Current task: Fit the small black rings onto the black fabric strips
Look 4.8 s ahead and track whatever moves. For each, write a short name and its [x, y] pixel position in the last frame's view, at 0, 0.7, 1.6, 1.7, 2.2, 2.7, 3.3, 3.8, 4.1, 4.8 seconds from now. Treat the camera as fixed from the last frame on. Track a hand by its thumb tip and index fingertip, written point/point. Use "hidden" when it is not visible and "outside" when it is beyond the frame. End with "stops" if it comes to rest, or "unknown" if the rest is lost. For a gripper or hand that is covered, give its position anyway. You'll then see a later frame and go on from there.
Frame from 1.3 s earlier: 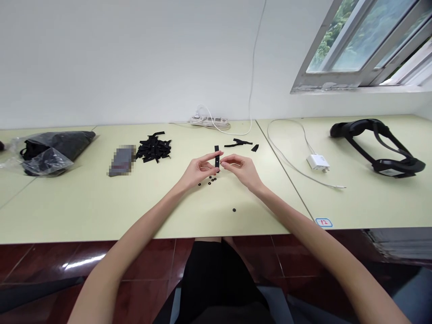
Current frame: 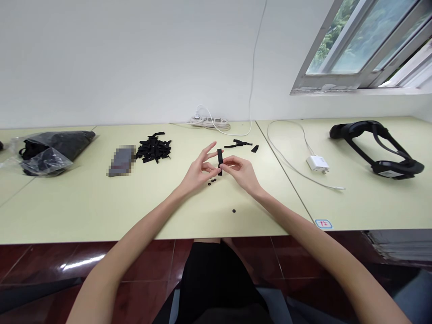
black fabric strip: [220, 162] [218, 161] [224, 171] [223, 170] [219, 171] [219, 170] [222, 163] [221, 164] [220, 166] [222, 168]
left hand: [223, 169]/[220, 146] [218, 165]/[216, 165] [216, 171]/[221, 175] [214, 171]/[220, 175] [213, 174]/[216, 173] [214, 174]/[215, 175] [225, 167]/[222, 170] [223, 168]/[221, 172] [223, 170]/[219, 173] [221, 165]/[220, 169]
right hand: [220, 165]/[221, 165] [219, 167]/[218, 166] [215, 178]/[216, 185] [215, 179]/[217, 186] [221, 169]/[223, 171] [219, 170]/[222, 170] [223, 165]/[226, 166] [222, 168]/[224, 166] [221, 169]/[222, 169] [226, 159]/[224, 163]

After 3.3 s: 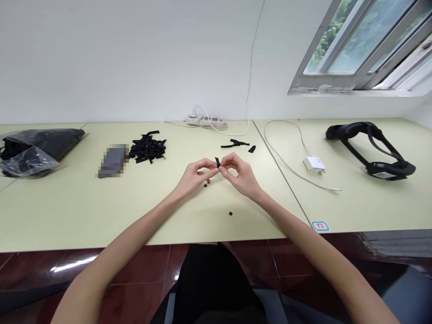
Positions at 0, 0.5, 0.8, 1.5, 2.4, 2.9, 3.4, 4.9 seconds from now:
left hand: [221, 169]/[219, 172] [220, 170]/[218, 174] [220, 172]/[216, 175] [218, 167]/[217, 171] [219, 168]/[216, 168] [217, 163]/[211, 166] [217, 163]/[209, 166] [221, 171]/[221, 177]

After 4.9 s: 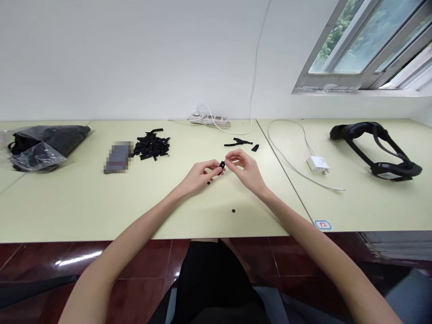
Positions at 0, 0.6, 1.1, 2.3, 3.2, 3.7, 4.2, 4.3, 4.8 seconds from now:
black fabric strip: [222, 166] [160, 145] hidden hidden hidden hidden hidden hidden hidden
black fabric strip: [255, 148] [255, 148] [254, 149] [216, 173] [197, 148] [202, 151] stops
small black ring: [234, 211] [234, 211] [234, 211] [234, 211] [229, 207] [219, 187] [221, 186] [221, 185] [226, 168]
left hand: [225, 169]/[224, 175] [158, 142]/[160, 139] [159, 143]/[162, 134] [219, 169]/[218, 168] [198, 147]/[195, 138] [203, 152]/[201, 143] [204, 153]/[201, 143] [204, 153]/[202, 144] [205, 155]/[204, 141]
right hand: [225, 161]/[227, 161] [216, 182]/[211, 182] [244, 158]/[244, 151] [218, 166]/[219, 164] [224, 208]/[229, 208] [220, 184]/[222, 189] [222, 183]/[223, 188] [221, 182]/[223, 188] [226, 166]/[225, 169]

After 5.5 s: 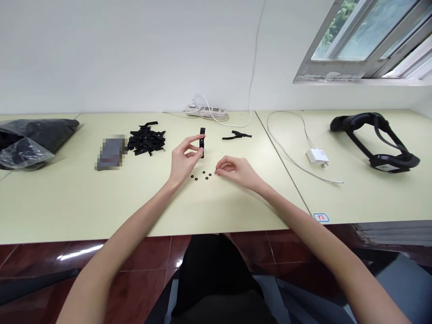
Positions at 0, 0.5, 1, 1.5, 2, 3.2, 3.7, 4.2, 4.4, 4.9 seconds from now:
black fabric strip: [202, 143] [209, 149] [216, 148] [224, 157] [223, 156] [197, 140] [209, 148] [221, 160] stops
small black ring: [216, 172] [216, 170] [225, 154] [224, 156] hidden hidden hidden hidden hidden hidden
small black ring: [210, 175] [210, 175] [210, 175] [210, 175] [210, 175] [210, 175] [219, 164] [222, 160] [221, 161] hidden
left hand: [204, 149]/[205, 137] [213, 155]/[211, 137] [221, 161]/[217, 138] [225, 169]/[227, 147] [224, 164]/[226, 146] [201, 142]/[196, 146] [212, 151]/[208, 153] [220, 162]/[220, 163] stops
right hand: [216, 170]/[218, 170] [215, 169]/[216, 169] [223, 155]/[225, 157] [223, 155]/[227, 153] [222, 157]/[223, 157] [212, 176]/[209, 177] [219, 163]/[220, 166] [224, 159]/[220, 161] stops

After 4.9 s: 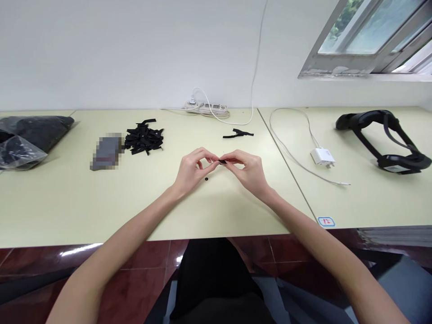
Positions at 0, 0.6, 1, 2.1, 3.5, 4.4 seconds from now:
black fabric strip: [222, 162] [212, 149] [218, 152] [143, 131] hidden hidden
black fabric strip: [231, 137] [231, 137] [231, 137] [232, 136] [213, 156] [192, 144]
left hand: [220, 162]/[219, 162] [216, 155]/[211, 160] [220, 158]/[217, 158] [148, 130]/[146, 137] [212, 154]/[209, 146] [193, 140]/[192, 136]
right hand: [222, 161]/[219, 162] [220, 160]/[223, 161] [219, 159]/[222, 162] [241, 142]/[234, 135] [216, 155]/[219, 150] [203, 172]/[203, 175]

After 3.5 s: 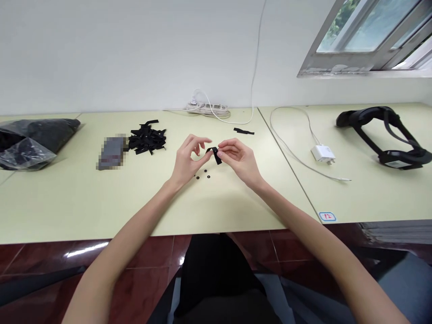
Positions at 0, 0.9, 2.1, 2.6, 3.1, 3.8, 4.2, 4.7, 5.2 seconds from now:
black fabric strip: [215, 153] [194, 143] [214, 149] [216, 148] [217, 149] stops
small black ring: [206, 170] [205, 170] [216, 151] stops
left hand: [214, 151]/[210, 143] [196, 139]/[194, 135] [219, 158]/[218, 147] [220, 158]/[220, 147] [215, 151]/[214, 151] [215, 153]/[212, 156] stops
right hand: [217, 152]/[221, 148] [206, 169]/[206, 173] [215, 153]/[218, 151] [214, 153]/[219, 149] [213, 152]/[217, 152] stops

